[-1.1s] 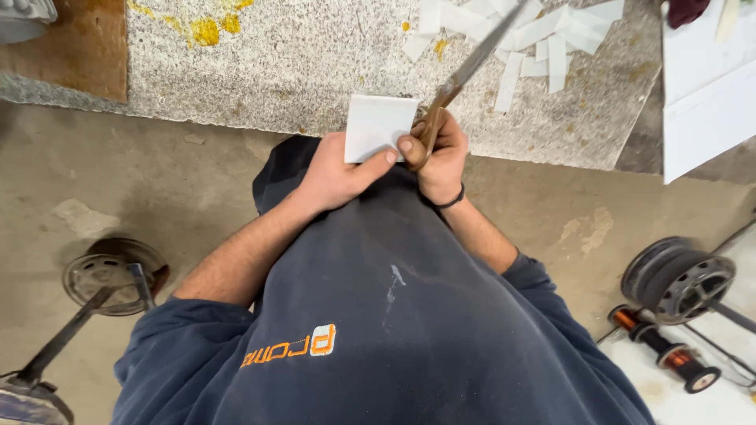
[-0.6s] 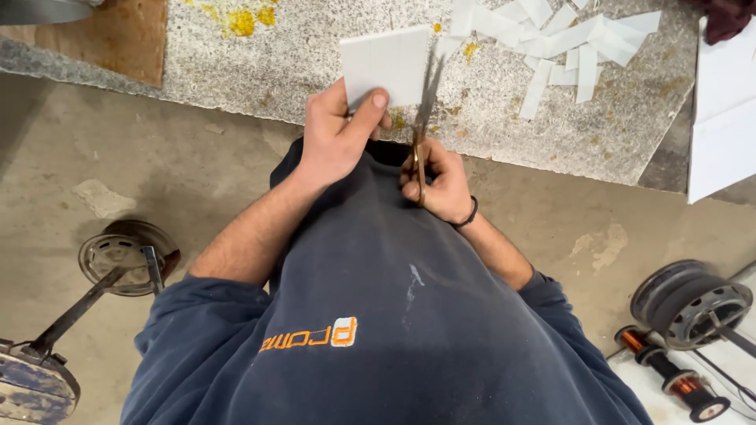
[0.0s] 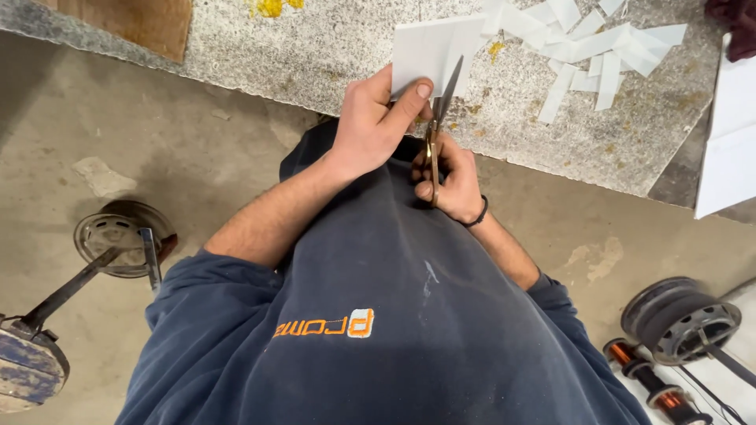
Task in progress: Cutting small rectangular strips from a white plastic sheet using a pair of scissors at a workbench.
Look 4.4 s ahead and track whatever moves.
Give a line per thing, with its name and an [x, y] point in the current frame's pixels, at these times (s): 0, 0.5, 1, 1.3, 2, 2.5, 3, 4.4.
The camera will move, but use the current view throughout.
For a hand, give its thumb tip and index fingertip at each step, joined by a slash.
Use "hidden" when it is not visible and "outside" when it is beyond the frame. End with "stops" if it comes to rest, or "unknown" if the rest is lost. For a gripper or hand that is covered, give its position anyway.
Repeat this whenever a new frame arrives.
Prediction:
large scissors with brass handles: [436, 124] [434, 128] [435, 126] [435, 124] [442, 123] [508, 107] [424, 130] [421, 132]
white plastic sheet: [435, 57] [440, 61] [439, 62] [436, 68] [428, 86] [441, 132] [434, 58] [428, 72]
left hand: [427, 86]/[430, 86] [430, 89]/[431, 86] [430, 90]/[432, 94] [431, 92]/[432, 100] [432, 113]/[431, 128] [429, 150]/[436, 129] [410, 85]/[400, 97] [413, 96]/[423, 83]
right hand: [419, 189]/[424, 160] [414, 192]/[425, 168] [414, 187]/[425, 169] [409, 185]/[429, 173] [420, 183]/[421, 161] [450, 144]/[464, 128] [420, 191]/[412, 162] [409, 190]/[417, 169]

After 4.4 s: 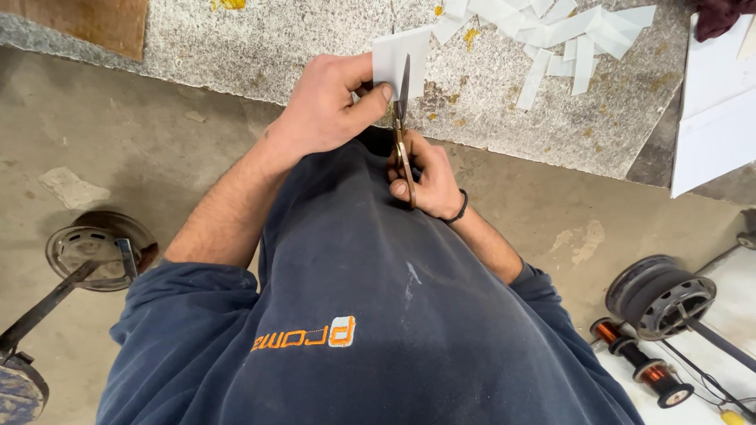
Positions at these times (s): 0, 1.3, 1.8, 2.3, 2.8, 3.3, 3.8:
large scissors with brass handles: [399, 125] [401, 117] [399, 118] [394, 114] [402, 125] [398, 115] [416, 101]
white plastic sheet: [400, 63] [386, 55] [379, 57] [374, 68] [384, 79] [379, 75] [378, 51]
left hand: [386, 90]/[396, 75] [373, 85]/[382, 79] [373, 85]/[372, 99] [369, 90]/[363, 111] [389, 108]/[385, 124] [381, 102]/[378, 119] [379, 83]/[380, 91]
right hand: [390, 187]/[399, 164] [394, 188]/[406, 172] [392, 187]/[407, 172] [390, 188]/[406, 174] [398, 182]/[408, 169] [389, 174]/[406, 165] [390, 158]/[402, 151]

